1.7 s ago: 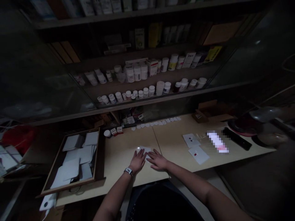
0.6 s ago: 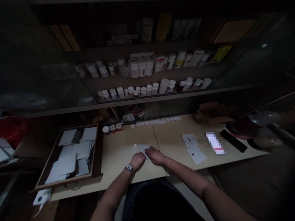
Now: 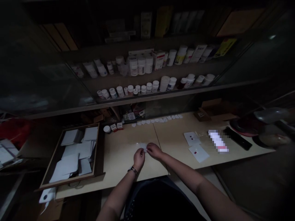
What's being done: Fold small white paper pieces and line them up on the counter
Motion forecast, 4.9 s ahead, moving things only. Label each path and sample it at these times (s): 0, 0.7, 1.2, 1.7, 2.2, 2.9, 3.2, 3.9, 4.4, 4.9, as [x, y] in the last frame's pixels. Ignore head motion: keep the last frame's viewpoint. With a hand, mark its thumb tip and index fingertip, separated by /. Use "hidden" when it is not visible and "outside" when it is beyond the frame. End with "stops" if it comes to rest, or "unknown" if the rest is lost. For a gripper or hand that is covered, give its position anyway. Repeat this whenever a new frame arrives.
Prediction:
left hand: [143, 152]/[144, 151] [143, 152]/[145, 148] [145, 157]/[146, 150] [144, 151]/[145, 151] [140, 148]/[139, 142] [140, 148]/[142, 146] [141, 152]/[144, 150] [144, 154]/[144, 153] [144, 154]/[144, 153] [142, 158]/[144, 151]
right hand: [147, 150]/[147, 151] [147, 149]/[146, 150] [149, 151]/[146, 150] [150, 158]/[146, 150] [148, 156]/[143, 149] [147, 156]/[143, 149] [147, 156]/[143, 150] [148, 156]/[144, 150] [148, 156]/[144, 150] [143, 157]/[141, 149]

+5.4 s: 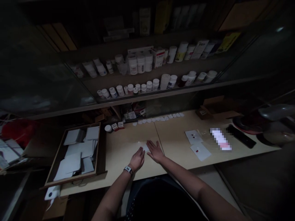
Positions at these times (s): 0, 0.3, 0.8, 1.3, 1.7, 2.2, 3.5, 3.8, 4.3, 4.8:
left hand: [143, 157]/[146, 151] [143, 158]/[146, 152] [142, 160]/[146, 153] [143, 160]/[147, 153] [144, 161]/[146, 152] [147, 161]/[146, 151] [146, 164]/[145, 151] [146, 163]/[146, 151] [145, 160]/[146, 151] [148, 161]/[146, 151]
right hand: [147, 153]/[146, 144] [146, 145]/[145, 143] [145, 147]/[145, 146] [145, 147]/[144, 147] [145, 148]/[145, 148] [145, 146]/[145, 147] [146, 152]/[145, 152] [149, 157]/[145, 153] [147, 158]/[145, 149] [149, 156]/[148, 150]

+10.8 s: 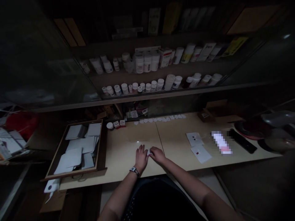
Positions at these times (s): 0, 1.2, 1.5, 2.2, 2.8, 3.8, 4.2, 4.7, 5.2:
white paper piece folded into a packet: [149, 152] [149, 151] [150, 151] [149, 151] [149, 151] [148, 151] [149, 151] [145, 147] [137, 128]
left hand: [147, 156]/[148, 153] [148, 154]/[149, 151] [149, 153]/[150, 152] [149, 153]/[151, 154] [148, 153]/[150, 153] [146, 159]/[149, 153] [148, 161]/[149, 153] [146, 156]/[146, 148] [137, 133]/[137, 128]
right hand: [150, 154]/[150, 154] [151, 153]/[150, 154] [151, 152]/[151, 154] [151, 154]/[150, 154] [151, 153]/[151, 154] [152, 157]/[148, 151] [151, 160]/[148, 150] [147, 155]/[145, 147] [138, 131]/[137, 128]

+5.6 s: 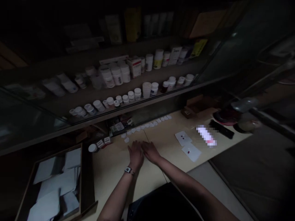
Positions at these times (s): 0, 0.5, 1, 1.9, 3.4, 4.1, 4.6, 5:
white paper square with pills: [191, 152] [191, 152] [191, 152] [180, 150] [140, 150] [134, 156] [130, 159] [130, 159]
white paper square with pills: [183, 138] [183, 138] [183, 138] [183, 138] [176, 136] [156, 142] [150, 146] [149, 145]
left hand: [139, 151]/[140, 143] [180, 160]/[181, 152] [189, 154]/[186, 145] [166, 143]/[167, 142] [143, 168]/[143, 158] [141, 169]/[137, 161] [136, 172]/[133, 164] [129, 176]/[130, 170]
right hand: [144, 151]/[140, 145] [185, 157]/[180, 153] [198, 162]/[192, 155] [185, 161]/[181, 152] [164, 148]/[165, 142] [152, 157]/[151, 150] [146, 162]/[144, 156] [135, 168]/[132, 165]

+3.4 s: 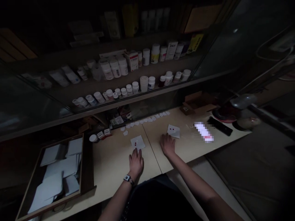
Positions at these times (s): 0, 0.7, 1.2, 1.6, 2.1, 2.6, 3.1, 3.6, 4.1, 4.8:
white paper square with pills: [138, 143] [132, 148] [128, 151] [128, 151] [126, 150] [126, 151] [129, 153] [131, 154] [132, 152] [132, 151]
white paper square with pills: [174, 131] [153, 136] [147, 139] stops
left hand: [140, 158]/[140, 150] [138, 160]/[135, 152] [133, 162]/[131, 155] [126, 165]/[128, 160] [127, 167]/[128, 160] [127, 167]/[128, 160] [126, 161]/[129, 158] [131, 162]/[131, 163] [130, 158]/[132, 158] [129, 155]/[130, 150]
right hand: [161, 141]/[162, 136] [149, 149]/[149, 143] [143, 154]/[141, 148] [132, 158]/[130, 156] [127, 160]/[125, 153] [127, 159]/[124, 153] [136, 157]/[133, 156] [139, 158]/[135, 156] [137, 160]/[137, 158] [135, 151]/[135, 152]

